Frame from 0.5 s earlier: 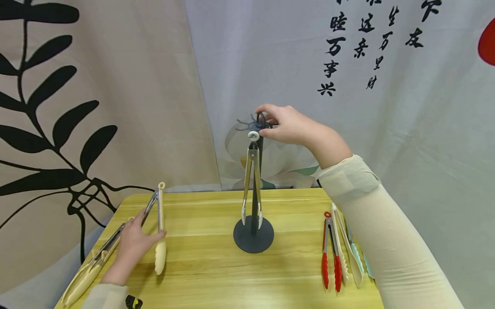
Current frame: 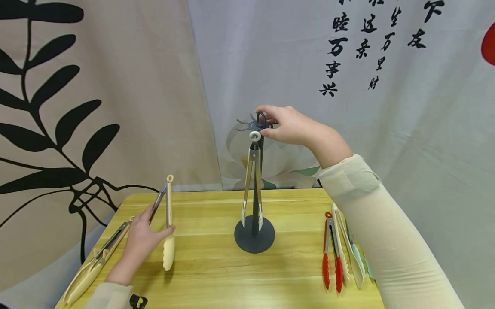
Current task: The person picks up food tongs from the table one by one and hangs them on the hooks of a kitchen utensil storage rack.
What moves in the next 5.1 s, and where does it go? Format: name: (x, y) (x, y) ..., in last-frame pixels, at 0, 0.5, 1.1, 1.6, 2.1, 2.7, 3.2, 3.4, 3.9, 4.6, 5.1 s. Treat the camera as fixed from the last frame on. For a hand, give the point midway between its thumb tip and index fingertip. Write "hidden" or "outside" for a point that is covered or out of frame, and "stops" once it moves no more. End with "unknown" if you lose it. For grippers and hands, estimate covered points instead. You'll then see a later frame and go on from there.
steel tongs with cream silicone tips: (162, 217) (173, 210) (186, 205) (194, 200) (204, 194) (214, 185) (220, 181) (223, 180) (227, 178) (232, 177) (236, 177)
left hand: (160, 212) (171, 205) (185, 203) (192, 199) (202, 194) (211, 187) (218, 183) (220, 182) (224, 179) (228, 178) (232, 178)

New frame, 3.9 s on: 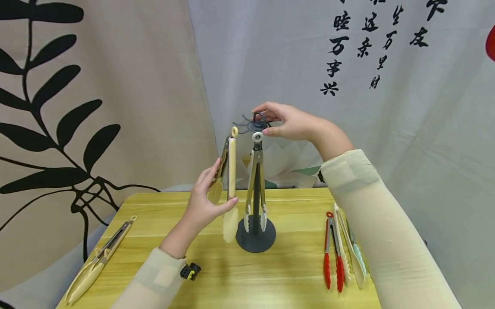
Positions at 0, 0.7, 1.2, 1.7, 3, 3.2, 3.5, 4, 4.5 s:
steel tongs with cream silicone tips: (227, 178) (229, 177) (233, 177) (235, 176) (246, 172) stops
left hand: (224, 179) (229, 178) (232, 178) (234, 176) (229, 183) (223, 186) (214, 190) (187, 199) (163, 206)

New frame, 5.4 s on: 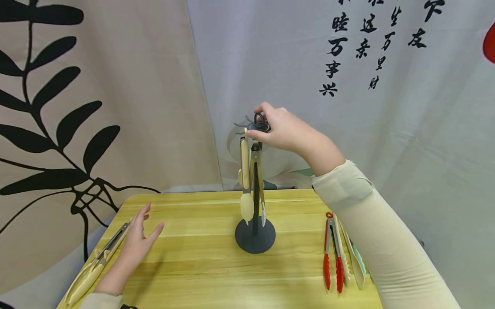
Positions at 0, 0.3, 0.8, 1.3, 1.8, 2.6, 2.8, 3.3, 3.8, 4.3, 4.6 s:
cream and steel tongs with slotted heads: (99, 261) (99, 261) (99, 261) (99, 261) (99, 261) (104, 254) (105, 253) (104, 254) (104, 255) (113, 241) (121, 233)
left hand: (152, 212) (152, 213) (151, 214) (149, 214) (129, 222) (108, 245) (107, 251) (97, 261) (96, 262) (108, 246) (115, 236)
right hand: (246, 124) (249, 125) (254, 123) (258, 124) (257, 124) stops

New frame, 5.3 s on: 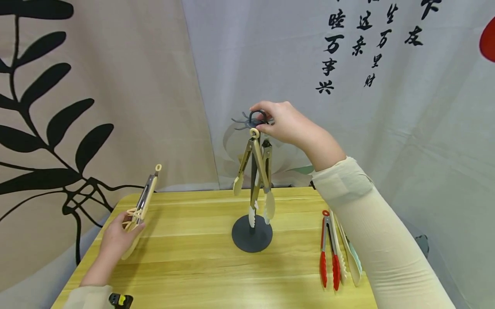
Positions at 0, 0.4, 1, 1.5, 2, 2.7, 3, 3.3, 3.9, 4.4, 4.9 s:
cream and steel tongs with slotted heads: (138, 213) (147, 204) (163, 193) (175, 184) (188, 178) (203, 173) (206, 171) (209, 169) (217, 168) (222, 167) (225, 165)
left hand: (135, 218) (143, 211) (158, 202) (171, 198) (184, 193) (198, 189) (200, 187) (203, 187) (209, 184) (214, 184) (216, 182)

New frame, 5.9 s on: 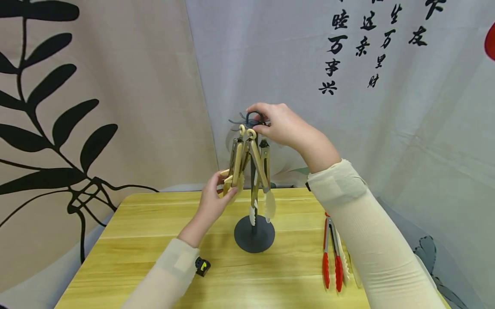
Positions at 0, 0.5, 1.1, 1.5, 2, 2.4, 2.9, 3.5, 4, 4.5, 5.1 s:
left hand: (229, 180) (229, 180) (225, 153) (237, 144) unknown
right hand: (245, 121) (246, 121) (244, 120) (245, 117) (260, 111) (282, 119) (306, 141) (313, 169) (315, 192) (329, 216) (336, 233)

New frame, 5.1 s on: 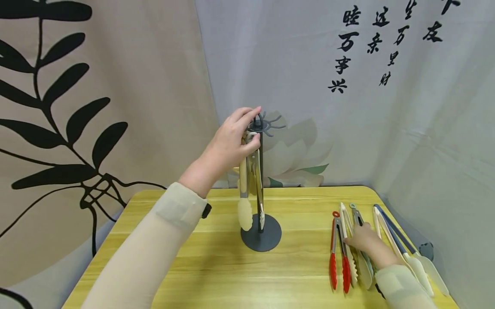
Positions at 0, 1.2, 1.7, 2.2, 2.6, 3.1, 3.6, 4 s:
white plastic serrated tongs: (349, 244) hidden (343, 231) (342, 218) (338, 209) (328, 196) (316, 185) (311, 178)

